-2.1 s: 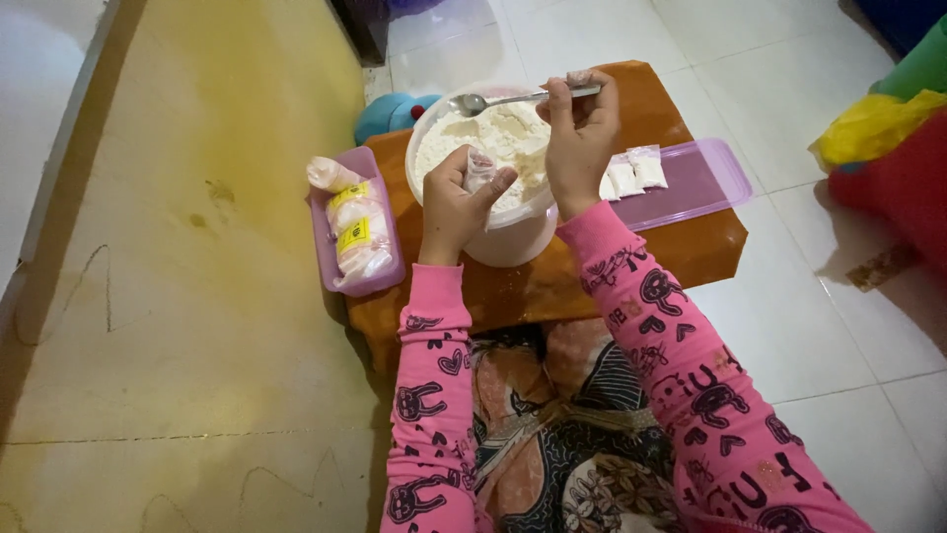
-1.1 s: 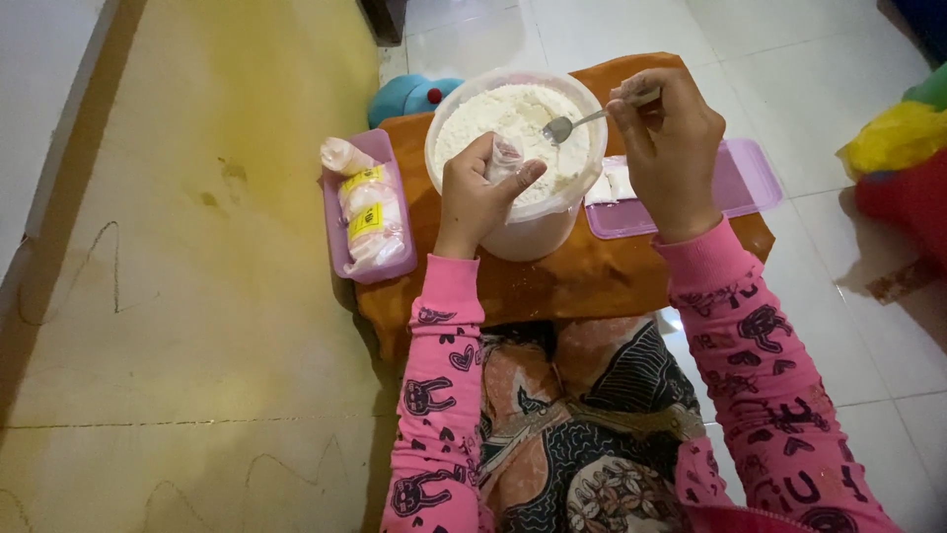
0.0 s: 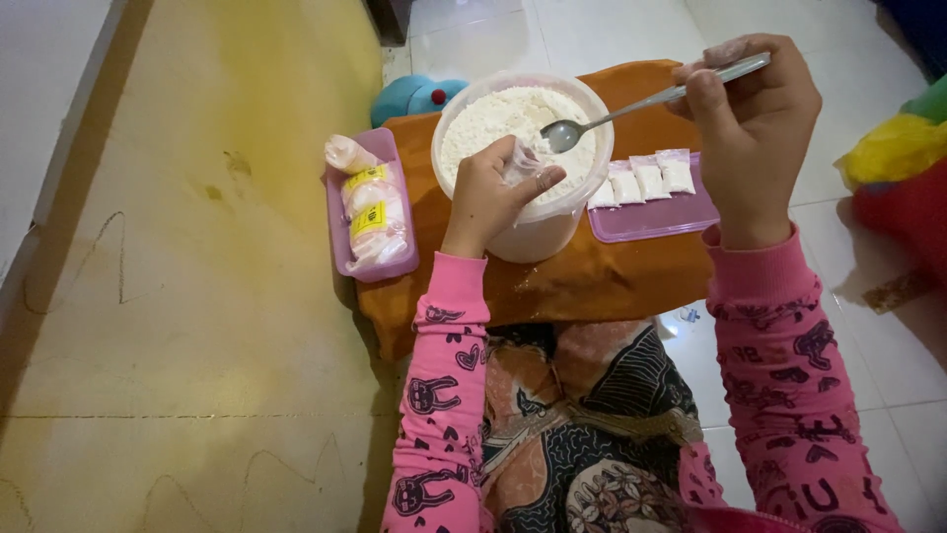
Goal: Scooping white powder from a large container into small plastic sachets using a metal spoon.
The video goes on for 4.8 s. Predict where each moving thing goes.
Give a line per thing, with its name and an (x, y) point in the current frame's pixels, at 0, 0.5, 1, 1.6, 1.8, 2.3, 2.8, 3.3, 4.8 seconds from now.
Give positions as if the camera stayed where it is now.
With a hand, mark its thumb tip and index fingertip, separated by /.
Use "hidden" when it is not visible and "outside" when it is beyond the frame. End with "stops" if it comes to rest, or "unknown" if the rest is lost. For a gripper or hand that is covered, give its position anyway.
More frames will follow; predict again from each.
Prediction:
long metal spoon: (651, 99) (586, 146) (643, 93) (641, 98) (642, 100) (633, 112) (615, 131) (609, 136) (600, 147)
right hand: (691, 73)/(717, 63) (597, 137)/(614, 135) (715, 75)/(726, 69) (700, 77)/(721, 63) (692, 81)/(713, 72) (654, 108)/(683, 95) (628, 123)/(647, 113) (623, 123)/(644, 111) (632, 143)/(653, 153)

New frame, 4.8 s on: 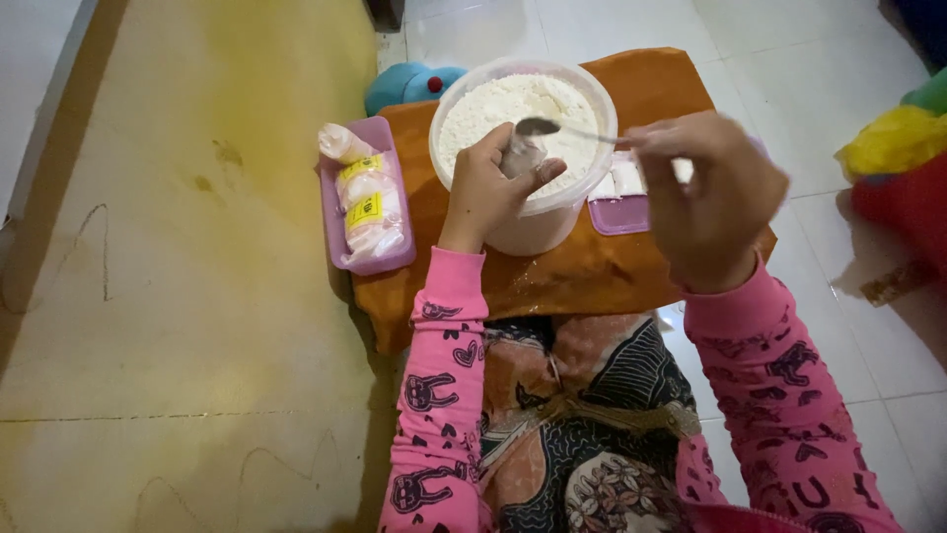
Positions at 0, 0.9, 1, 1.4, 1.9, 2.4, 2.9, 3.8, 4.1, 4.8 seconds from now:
long metal spoon: (599, 138) (649, 99) (648, 105) (627, 126) (618, 132) (630, 124) (659, 100) (589, 140) (582, 149) (643, 105)
small clear plastic sachet: (519, 155) (506, 148) (505, 147) (506, 148) (508, 148) (510, 149) (518, 153) (516, 153) (513, 155) (502, 147)
left hand: (564, 165)/(530, 161) (549, 158)/(521, 155) (547, 155)/(519, 155) (549, 161)/(517, 157) (550, 159)/(518, 160) (552, 161)/(521, 160) (562, 168)/(520, 169) (563, 167)/(533, 155) (560, 167)/(529, 163) (541, 149)/(517, 150)
right hand: (632, 134)/(654, 144) (696, 89)/(730, 82) (691, 93)/(724, 87) (644, 120)/(667, 107) (630, 125)/(649, 113) (657, 111)/(674, 98) (711, 78)/(738, 72) (617, 143)/(636, 141) (611, 145)/(629, 148) (684, 101)/(706, 87)

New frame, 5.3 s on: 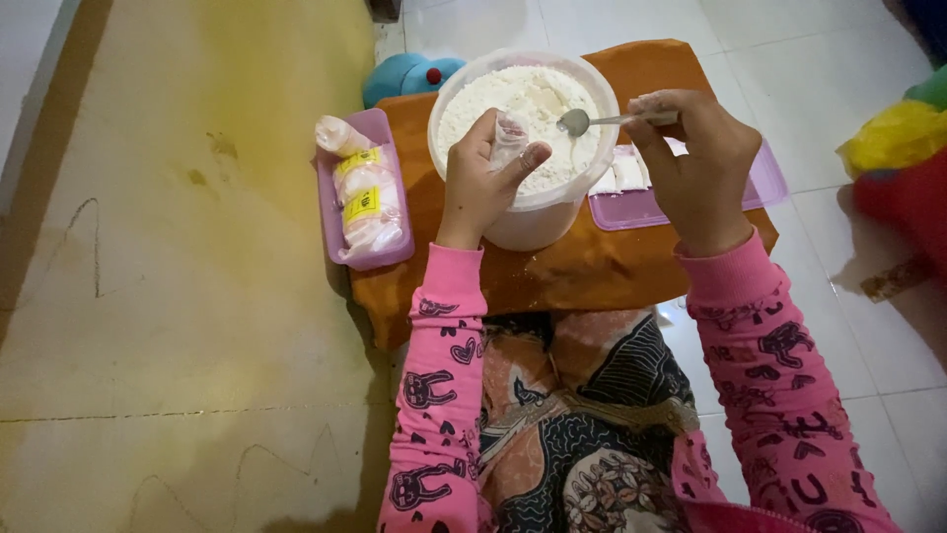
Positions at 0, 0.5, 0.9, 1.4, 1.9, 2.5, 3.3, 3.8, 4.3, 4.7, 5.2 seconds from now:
long metal spoon: (616, 120) (620, 118) (664, 93) (598, 134) (633, 102) (559, 71) (561, 77) stops
left hand: (549, 147)/(520, 150) (552, 150)/(523, 151) (561, 156)/(525, 157) (566, 163)/(518, 164) (560, 151)/(529, 148) (553, 145)/(521, 136) stops
right hand: (622, 119)/(646, 109) (637, 110)/(659, 98) (715, 75)/(744, 68) (630, 129)/(652, 123) (713, 83)/(739, 91) (603, 57)/(616, 56) (599, 66)/(615, 64) stops

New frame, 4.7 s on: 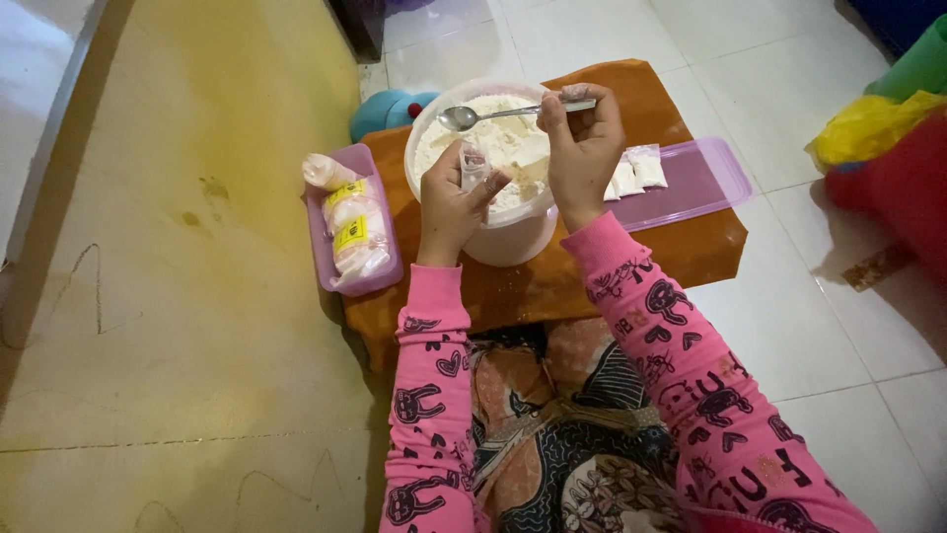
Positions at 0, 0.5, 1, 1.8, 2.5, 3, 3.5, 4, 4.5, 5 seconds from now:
long metal spoon: (515, 111) (516, 112) (517, 112) (576, 107) (558, 126) (578, 115) (597, 102) (610, 95) (600, 105) (539, 145)
left hand: (509, 172)/(491, 166) (510, 171)/(492, 165) (511, 173)/(491, 170) (503, 170)/(486, 172) (505, 168)/(487, 176) (507, 168)/(486, 175) (513, 173)/(483, 185) (518, 174)/(483, 183) (527, 184)/(491, 184) (531, 186)/(489, 188)
right hand: (547, 99)/(562, 95) (548, 100)/(562, 96) (549, 101)/(565, 96) (606, 86)/(616, 82) (564, 113)/(581, 104) (602, 94)/(613, 86) (631, 77)/(640, 72) (658, 63)/(666, 64) (639, 69)/(648, 63) (548, 126)/(563, 123)

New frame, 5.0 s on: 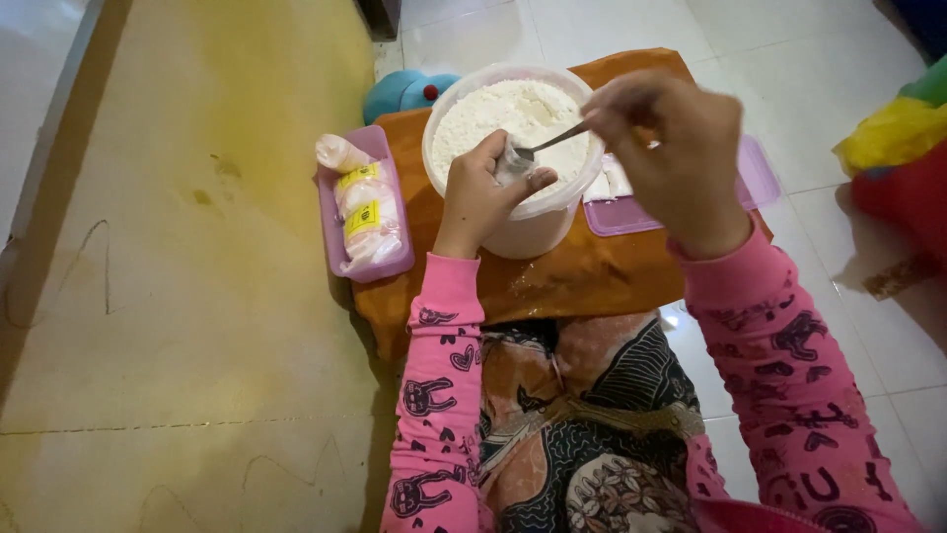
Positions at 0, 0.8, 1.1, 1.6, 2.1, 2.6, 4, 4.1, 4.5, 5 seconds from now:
long metal spoon: (574, 132) (634, 91) (621, 92) (618, 100) (621, 101) (620, 104) (614, 112) stops
right hand: (585, 111)/(603, 108) (708, 60)/(711, 70) (665, 88)/(685, 78) (641, 95)/(671, 84) (644, 99)/(672, 88) (639, 103)/(668, 90) (633, 108)/(662, 94) (632, 109)/(663, 95) (632, 110)/(659, 95) (628, 110)/(655, 96)

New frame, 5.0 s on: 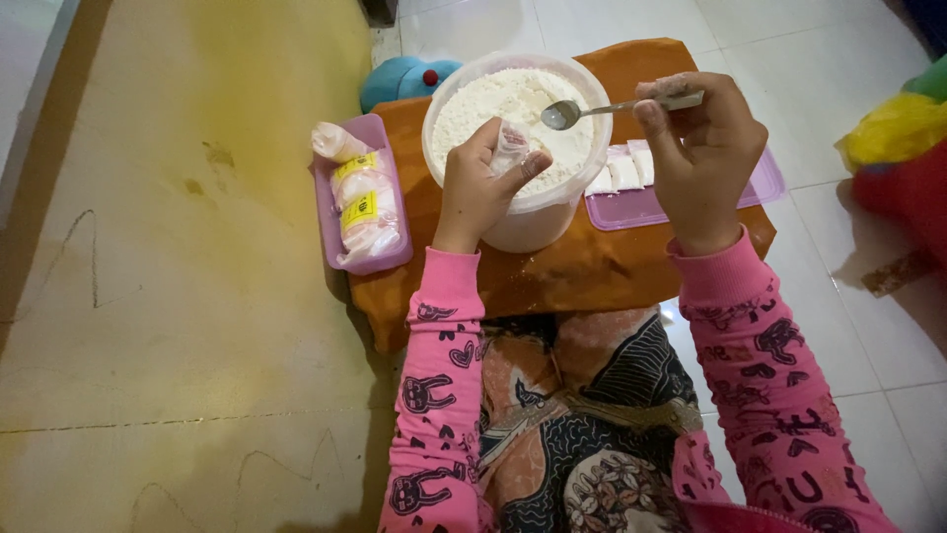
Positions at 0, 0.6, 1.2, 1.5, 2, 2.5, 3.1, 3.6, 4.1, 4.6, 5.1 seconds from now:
long metal spoon: (618, 107) (619, 106) (602, 105) (594, 107) (622, 93) (649, 93) (569, 143) (673, 65) (626, 89) (610, 94) (601, 102)
left hand: (552, 158)/(520, 161) (550, 156)/(521, 156) (543, 150)/(521, 152) (544, 153)/(519, 155) (550, 155)/(517, 158) (561, 163)/(520, 162) (562, 168)/(516, 162) (541, 148)/(523, 146) (532, 144)/(515, 138) (537, 147)/(515, 151) (539, 147)/(516, 148)
right hand: (635, 102)/(663, 88) (638, 103)/(663, 92) (608, 104)/(630, 97) (602, 104)/(620, 95) (652, 83)/(673, 74) (694, 65)/(722, 58) (585, 139)/(599, 133) (745, 44)/(767, 39) (656, 77)/(670, 69) (635, 78)/(646, 73) (623, 79)/(638, 82)

